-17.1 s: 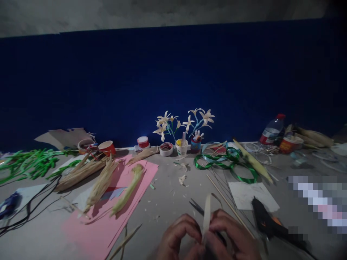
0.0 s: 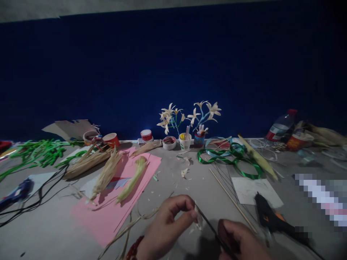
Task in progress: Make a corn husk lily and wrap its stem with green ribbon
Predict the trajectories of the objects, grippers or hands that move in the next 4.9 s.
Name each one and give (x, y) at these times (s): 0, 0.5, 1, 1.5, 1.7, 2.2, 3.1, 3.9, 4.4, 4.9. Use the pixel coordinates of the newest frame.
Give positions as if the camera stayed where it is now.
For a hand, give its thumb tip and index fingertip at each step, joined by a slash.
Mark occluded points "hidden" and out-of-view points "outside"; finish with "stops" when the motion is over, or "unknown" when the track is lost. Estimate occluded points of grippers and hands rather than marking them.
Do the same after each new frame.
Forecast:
black scissors: hidden hidden hidden (219, 239) (220, 239) (219, 238) (213, 210) (212, 207) stops
pale corn husk strip: (197, 216) (198, 217) (196, 216) (198, 224) (198, 225) (198, 226) (196, 215) (202, 215) (202, 214) (189, 212)
left hand: (199, 212)/(193, 220) (198, 211)/(194, 221) (198, 213)/(192, 220) (199, 226)/(194, 230) (198, 228)/(195, 231) (198, 229)/(194, 230) (196, 209)/(192, 217) (197, 215)/(200, 207) (196, 217)/(200, 223) (191, 212)/(194, 213)

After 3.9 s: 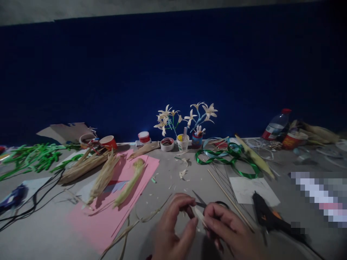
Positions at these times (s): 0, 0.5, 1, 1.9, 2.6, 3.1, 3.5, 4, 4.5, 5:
pale corn husk strip: (200, 216) (199, 216) (186, 213) (207, 209) (185, 212) (211, 211) (208, 211) (206, 212) stops
left hand: (194, 216)/(197, 208) (193, 218)/(197, 224) (188, 214)/(192, 215) (199, 213)/(207, 218) (194, 210)/(197, 219) (201, 214)/(210, 218) (198, 218)/(204, 226) (198, 215)/(206, 225) (197, 218)/(202, 226) (197, 219)/(202, 225)
right hand: (201, 215)/(207, 228) (206, 221)/(204, 221) (214, 212)/(214, 223) (214, 217)/(210, 221) (225, 211)/(223, 214) (216, 213)/(211, 215) (219, 210)/(217, 216) (213, 214)/(207, 219) (213, 213)/(209, 215) (214, 216)/(209, 215)

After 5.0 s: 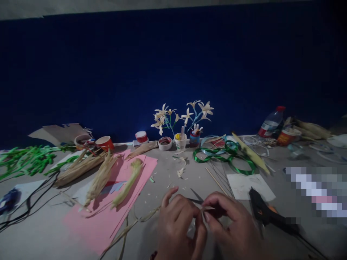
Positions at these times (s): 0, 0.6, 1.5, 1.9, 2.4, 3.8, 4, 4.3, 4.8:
pale corn husk strip: (203, 211) (210, 211) (206, 226) (207, 229) (205, 222) (205, 227) (205, 225) (207, 227) (206, 223)
left hand: (196, 216)/(201, 222) (192, 209)/(202, 215) (203, 225)/(199, 228) (201, 226)/(198, 230) (197, 223)/(195, 228) (200, 228)/(197, 229) (201, 231)/(196, 230) (202, 232)/(199, 230) (204, 229)/(196, 228)
right hand: (212, 212)/(208, 212) (213, 208)/(212, 219) (207, 224)/(213, 229) (216, 219)/(217, 226) (213, 218)/(214, 224) (206, 223)/(211, 227) unknown

